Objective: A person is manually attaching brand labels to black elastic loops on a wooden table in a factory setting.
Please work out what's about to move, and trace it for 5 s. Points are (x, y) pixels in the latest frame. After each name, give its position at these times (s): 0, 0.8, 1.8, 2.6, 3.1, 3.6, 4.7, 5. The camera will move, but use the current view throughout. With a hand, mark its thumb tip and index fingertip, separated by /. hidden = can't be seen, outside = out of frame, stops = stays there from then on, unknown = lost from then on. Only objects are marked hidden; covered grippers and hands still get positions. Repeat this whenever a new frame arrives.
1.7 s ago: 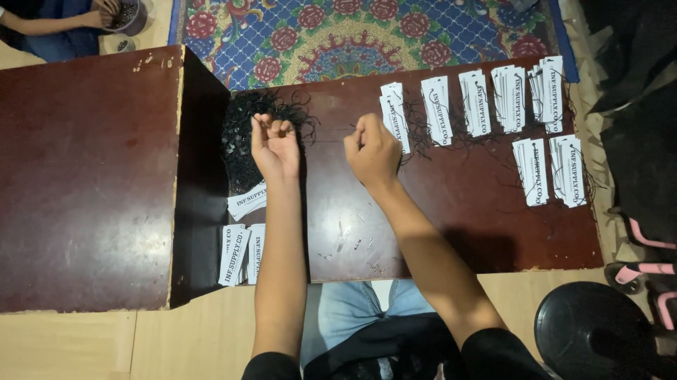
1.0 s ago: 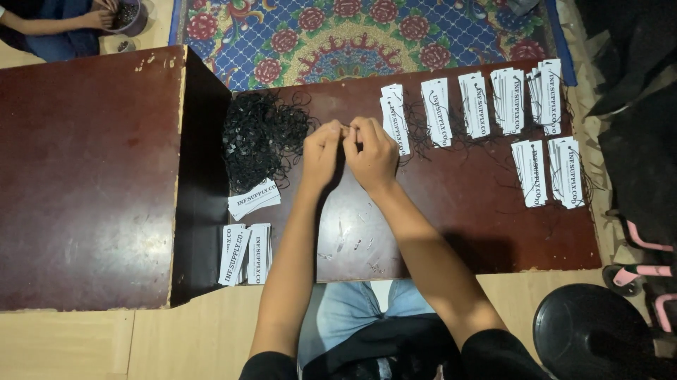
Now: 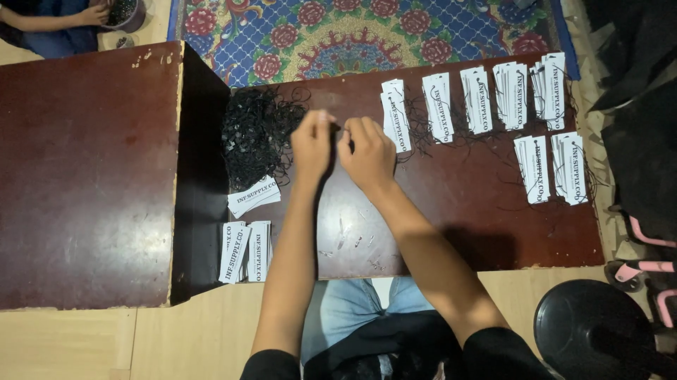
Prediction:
white brand label: (253, 195) (245, 199) (305, 129) (359, 118) (362, 117) (357, 122) (350, 141) (350, 142)
left hand: (321, 113)/(331, 120) (337, 122)/(339, 127) (338, 123)/(338, 127) (344, 111)/(349, 113) (342, 108)/(348, 110) (339, 109)/(345, 109) (347, 114)/(349, 132) (345, 113)/(350, 126)
right hand: (349, 133)/(347, 134) (263, 191)/(270, 196) (335, 140)/(334, 148) (370, 128)/(374, 137) (377, 123)/(378, 135) (371, 125)/(374, 139) (357, 125)/(355, 122) (358, 127)/(356, 130)

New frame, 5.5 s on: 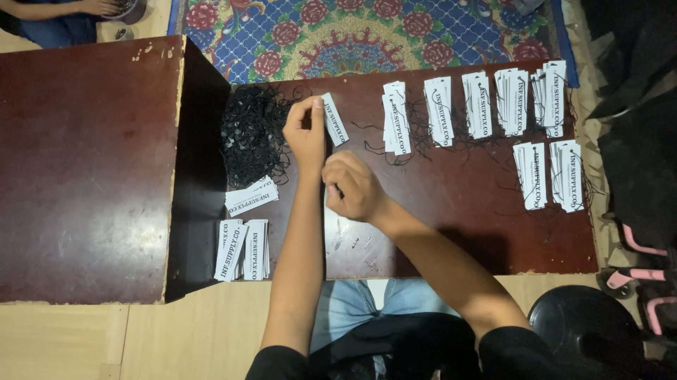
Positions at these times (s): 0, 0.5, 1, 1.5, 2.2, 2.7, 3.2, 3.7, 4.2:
white brand label: (333, 119) (321, 111) (330, 111) (414, 107) (536, 172) (529, 173) stops
small bunch of black elastic loops: hidden hidden hidden hidden hidden hidden (310, 116) (296, 117) (307, 115)
left hand: (318, 100)/(320, 98) (296, 100)/(295, 97) (301, 100)/(302, 95) (314, 100)/(322, 95) (321, 103)/(327, 100) (321, 101)/(325, 97) (296, 98)/(307, 99) (257, 105)/(271, 104) (281, 97)/(295, 96)
right hand: (329, 182)/(331, 185) (337, 147)/(346, 127) (343, 138)/(353, 122) (415, 145)/(430, 132) (532, 197)/(550, 189) (523, 199)/(551, 191) (374, 172)/(374, 158) (313, 139)/(311, 134) (337, 117)/(334, 118)

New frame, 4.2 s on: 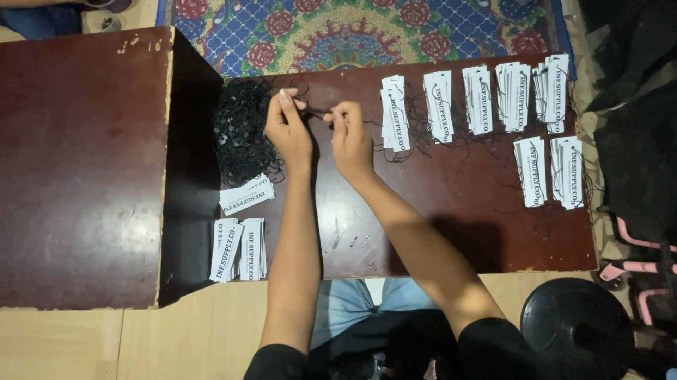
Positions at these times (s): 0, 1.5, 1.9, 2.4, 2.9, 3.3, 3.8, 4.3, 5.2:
small bunch of black elastic loops: (308, 112) (300, 122) (301, 124) (307, 122) (311, 120) (313, 120) (302, 121) hidden hidden
left hand: (281, 93)/(296, 92) (225, 112)/(264, 81) (219, 118)/(260, 83) (242, 106)/(287, 82) (289, 106)/(312, 125) (282, 100)/(309, 110) (273, 100)/(293, 110) (336, 102)/(343, 112) (328, 98)/(337, 104)
right hand: (339, 114)/(336, 116) (326, 122)/(321, 119) (316, 126)/(311, 123) (312, 129)/(315, 130) (336, 118)/(336, 119) (351, 123)/(346, 129) (360, 113)/(355, 121) (338, 118)/(336, 120) (337, 122)/(336, 124)

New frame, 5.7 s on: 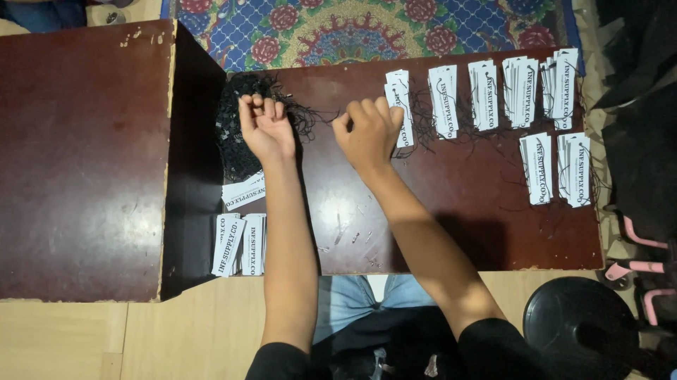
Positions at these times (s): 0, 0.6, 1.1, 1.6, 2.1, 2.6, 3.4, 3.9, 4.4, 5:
white brand label: (245, 190) (245, 190) (247, 193) (243, 177) (337, 150) (357, 129) (357, 131) (362, 128) (356, 127) (354, 121)
left hand: (240, 99)/(251, 99) (341, 101)/(338, 106) (334, 100)/(335, 106) (335, 99)/(337, 105) (334, 95)/(336, 100) (354, 108)/(357, 105) (357, 111)/(361, 111) (351, 105)/(357, 100) (350, 107)/(357, 102) (349, 104)/(358, 107)
right hand: (350, 116)/(350, 120) (267, 177)/(263, 176) (272, 191)/(270, 182) (270, 181)/(265, 166) (335, 119)/(324, 109) (358, 103)/(362, 96) (354, 105)/(354, 97) (360, 101)/(359, 94) (354, 106)/(353, 97) (359, 104)/(356, 106)

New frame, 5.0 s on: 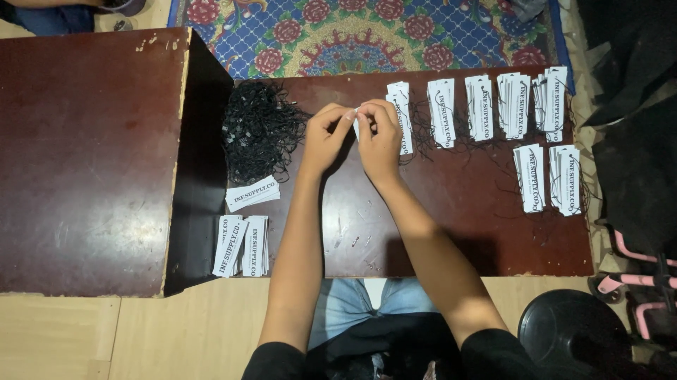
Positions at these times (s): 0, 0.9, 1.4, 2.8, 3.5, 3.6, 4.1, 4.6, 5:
white brand label: (357, 128) (337, 110) (333, 112) (485, 182) stops
small bunch of black elastic loops: hidden hidden hidden (315, 123) (300, 126) (299, 127) (302, 127) (305, 127) (308, 127)
left hand: (352, 112)/(361, 115) (315, 100)/(318, 96) (312, 96)/(312, 91) (292, 94)/(308, 97) (243, 109)/(277, 104) (241, 109)/(275, 104) (303, 99)/(315, 116) (328, 101)/(336, 104) (281, 103)/(289, 99)
right hand: (361, 112)/(358, 114) (349, 146)/(345, 151) (339, 130)/(343, 127) (481, 196)/(493, 197) (370, 179)/(370, 170) (337, 173)/(335, 164) (329, 131)/(328, 131) (339, 122)/(338, 125) (338, 129)/(338, 136)

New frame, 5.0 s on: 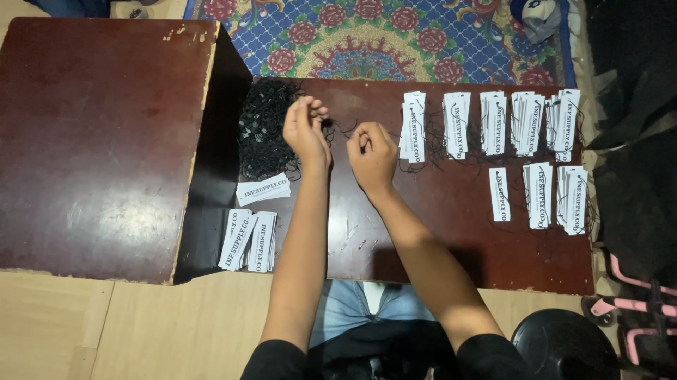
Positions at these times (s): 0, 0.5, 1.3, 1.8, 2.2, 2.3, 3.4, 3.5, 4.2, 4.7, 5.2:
white brand label: (263, 189) (263, 189) (260, 193) (260, 196) (259, 192) (259, 189) (372, 125) stops
left hand: (303, 102)/(311, 99) (282, 100)/(291, 100) (357, 113)/(362, 116) (358, 117)/(362, 123) (361, 119)/(363, 125) (364, 119)/(365, 124) (367, 120)/(370, 117) (368, 120)/(373, 117) (367, 113)/(372, 109) stops
right hand: (358, 133)/(358, 139) (372, 133)/(370, 138) (284, 200)/(276, 190) (282, 195)/(280, 196) (279, 197)/(278, 193) (279, 196)/(278, 192) (371, 127)/(373, 106) stops

